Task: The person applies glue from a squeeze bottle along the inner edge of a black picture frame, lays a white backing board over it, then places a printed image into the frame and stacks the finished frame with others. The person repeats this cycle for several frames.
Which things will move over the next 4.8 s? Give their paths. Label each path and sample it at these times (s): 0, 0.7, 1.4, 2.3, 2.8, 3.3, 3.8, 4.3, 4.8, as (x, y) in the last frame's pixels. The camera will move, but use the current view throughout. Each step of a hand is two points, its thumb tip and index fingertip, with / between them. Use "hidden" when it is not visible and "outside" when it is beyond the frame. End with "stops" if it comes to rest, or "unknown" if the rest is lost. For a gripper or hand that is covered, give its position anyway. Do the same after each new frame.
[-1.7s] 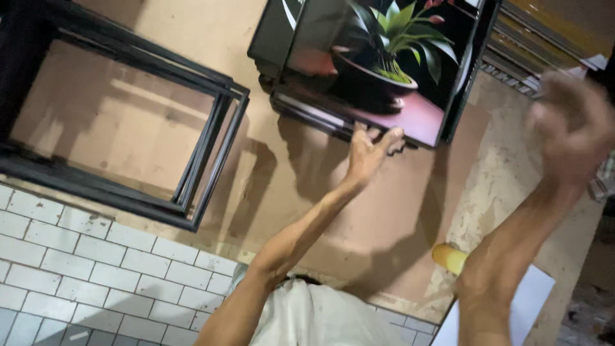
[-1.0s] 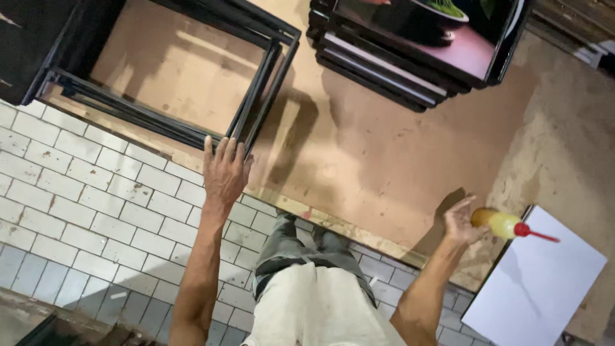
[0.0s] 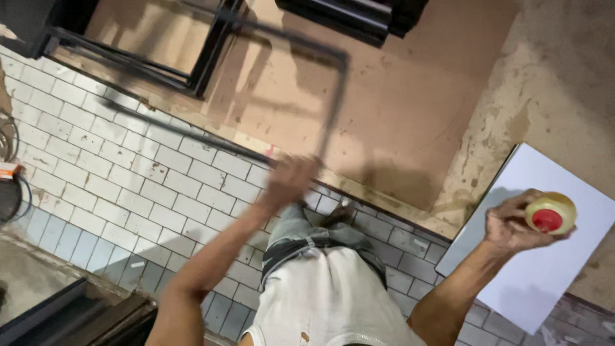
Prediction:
yellow glue bottle with red nozzle: (550, 215) (434, 164) (282, 131) (316, 72) (316, 64) (430, 107) (411, 134) (376, 232) (329, 157)
black picture frame: (231, 85) (335, 125) (313, 125) (316, 119) (316, 118) (328, 120) (331, 124) (331, 133) (327, 117)
left hand: (309, 165)/(303, 163) (291, 169)/(270, 159) (288, 169)/(271, 158) (291, 178)/(277, 168) (287, 176)/(272, 167) (276, 173)/(272, 169) (271, 173)/(268, 165) (274, 170)/(271, 163) (267, 162)/(281, 154)
right hand: (573, 227)/(545, 199) (432, 176)/(443, 152) (294, 141)/(301, 122) (323, 84)/(327, 73) (315, 72)/(331, 50) (418, 109)/(442, 96) (407, 139)/(420, 125) (374, 229)/(382, 211) (329, 174)/(343, 156)

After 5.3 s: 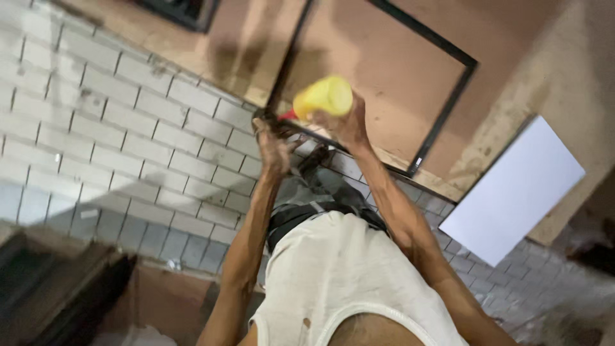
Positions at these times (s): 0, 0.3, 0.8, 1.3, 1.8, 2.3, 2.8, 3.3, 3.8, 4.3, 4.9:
yellow glue bottle with red nozzle: (322, 99) (408, 154) (504, 128) (513, 121) stops
black picture frame: (370, 77) (404, 88) (462, 120) stops
pottery print with white back: (512, 190) (512, 190) (512, 190) (512, 190) (512, 190) (519, 201) (513, 199) (502, 197) (504, 194) (526, 194) (557, 293)
left hand: (258, 117)/(283, 113) (286, 124)/(279, 118) (268, 132)/(265, 133) (399, 175)/(396, 173) (433, 222)/(431, 216) (441, 206)/(437, 199) (463, 213)/(469, 206) (485, 215)/(505, 195) (481, 216)/(497, 190) (493, 191)/(489, 163) (495, 276)/(539, 274)
right hand: (312, 112)/(322, 91) (395, 163)/(403, 151) (525, 132)/(512, 108) (499, 162)/(473, 148) (422, 215)/(458, 220) (442, 223)/(457, 221) (436, 218)/(442, 216) (530, 123)/(561, 109) (531, 113)/(546, 100) (563, 117)/(576, 108) outside

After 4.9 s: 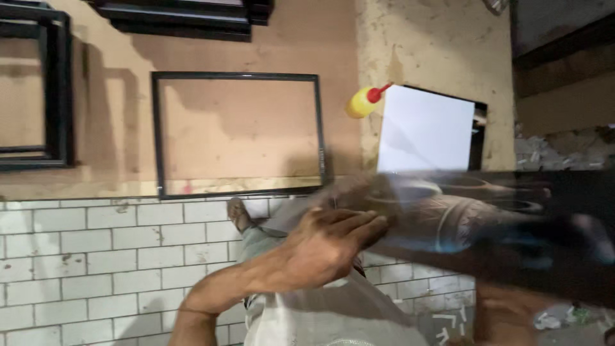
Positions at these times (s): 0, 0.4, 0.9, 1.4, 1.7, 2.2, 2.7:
black picture frame: (238, 135) (238, 135) (238, 135) (238, 135) (215, 123) (207, 122) (210, 122)
pottery print with white back: (452, 226) (261, 146) (248, 147) (236, 141) (234, 135) stops
left hand: (357, 239)/(381, 218) (245, 227)/(249, 204) (169, 189)/(155, 166) (177, 179)/(157, 159) (179, 167)/(158, 148) (183, 166)/(161, 145) (183, 138)/(159, 107)
right hand: (534, 253)/(551, 216) (392, 195)/(398, 157) (346, 175)/(361, 152) (314, 152)/(329, 132) (306, 146)/(325, 124) (308, 150)/(322, 130) (320, 181)/(334, 162)

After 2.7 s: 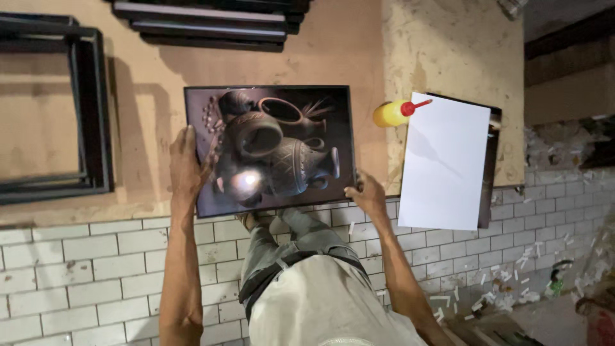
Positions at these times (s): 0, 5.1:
black picture frame: (271, 150) (300, 178)
pottery print with white back: (271, 150) (294, 170)
right hand: (345, 187)/(357, 167) (335, 216)/(332, 211)

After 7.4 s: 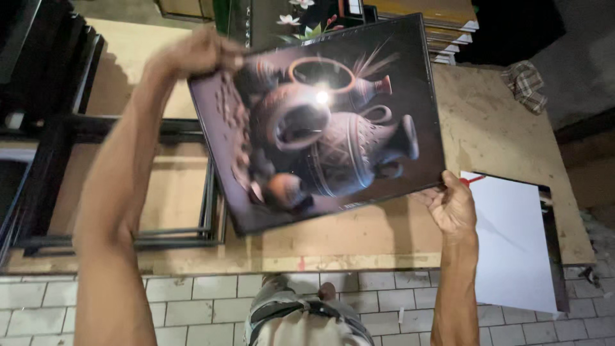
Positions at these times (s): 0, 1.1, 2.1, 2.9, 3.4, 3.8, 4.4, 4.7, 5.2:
yellow glue bottle with red nozzle: (465, 183) (465, 183) (465, 183) (465, 183) (465, 183) (446, 186) (332, 236) (318, 241) (314, 252)
black picture frame: (322, 125) (313, 52) (332, 58) (332, 58) hidden hidden hidden hidden hidden
black picture frame: (125, 183) (125, 183) (153, 193) (261, 213) (318, 224) (322, 217) (335, 214) stops
pottery print with white back: (322, 125) (313, 52) (332, 58) (332, 58) hidden hidden hidden hidden hidden
left hand: (242, 66)/(250, 52) (245, 17)/(235, 6) (215, 260)/(210, 238) (294, 254)/(302, 233) (371, 288)/(381, 272) (293, 270)/(273, 275) (297, 274)/(270, 266) (301, 276)/(273, 266) (305, 277)/(282, 268)
right hand: (451, 173)/(438, 164) (407, 97)/(403, 99) (406, 244)/(393, 237) (450, 274)/(446, 267) (477, 208)/(442, 205) (452, 183)/(435, 177) (333, 244)/(328, 224) (318, 251)/(312, 237) (312, 264)/(310, 241)

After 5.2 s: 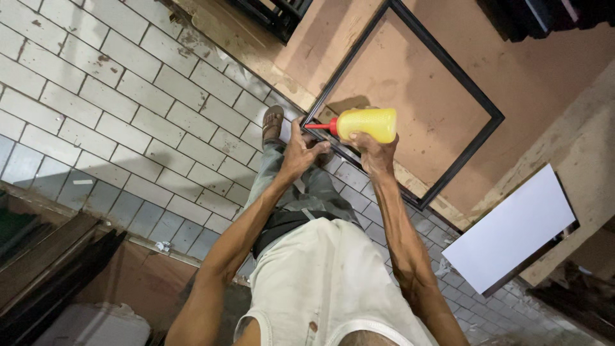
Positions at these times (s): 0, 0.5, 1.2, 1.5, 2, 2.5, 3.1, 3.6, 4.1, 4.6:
yellow glue bottle with red nozzle: (363, 126) (392, 96) (436, 26) (462, 72) (528, 153) (433, 186) (412, 228) (355, 119) (372, 135) (486, 163)
black picture frame: (402, 104) (400, 108) (398, 111) (395, 111) (387, 111) (381, 109) (385, 111) (391, 116) (395, 111) (396, 102)
left hand: (331, 140)/(312, 114) (329, 143)/(311, 117) (324, 141)/(309, 119) (319, 139)/(303, 117) (313, 136)/(297, 115) (312, 135)/(294, 115) (311, 140)/(288, 113) (301, 119)/(305, 116) (283, 118)/(289, 109) (272, 106)/(259, 95)
right hand: (353, 135)/(366, 111) (379, 103)/(391, 89) (422, 19)/(448, 1) (448, 60)/(481, 49) (519, 139)/(540, 139) (428, 184)/(449, 174) (407, 225)/(423, 211) (347, 133)/(358, 106) (361, 143)/(372, 125) (510, 164)/(493, 151)

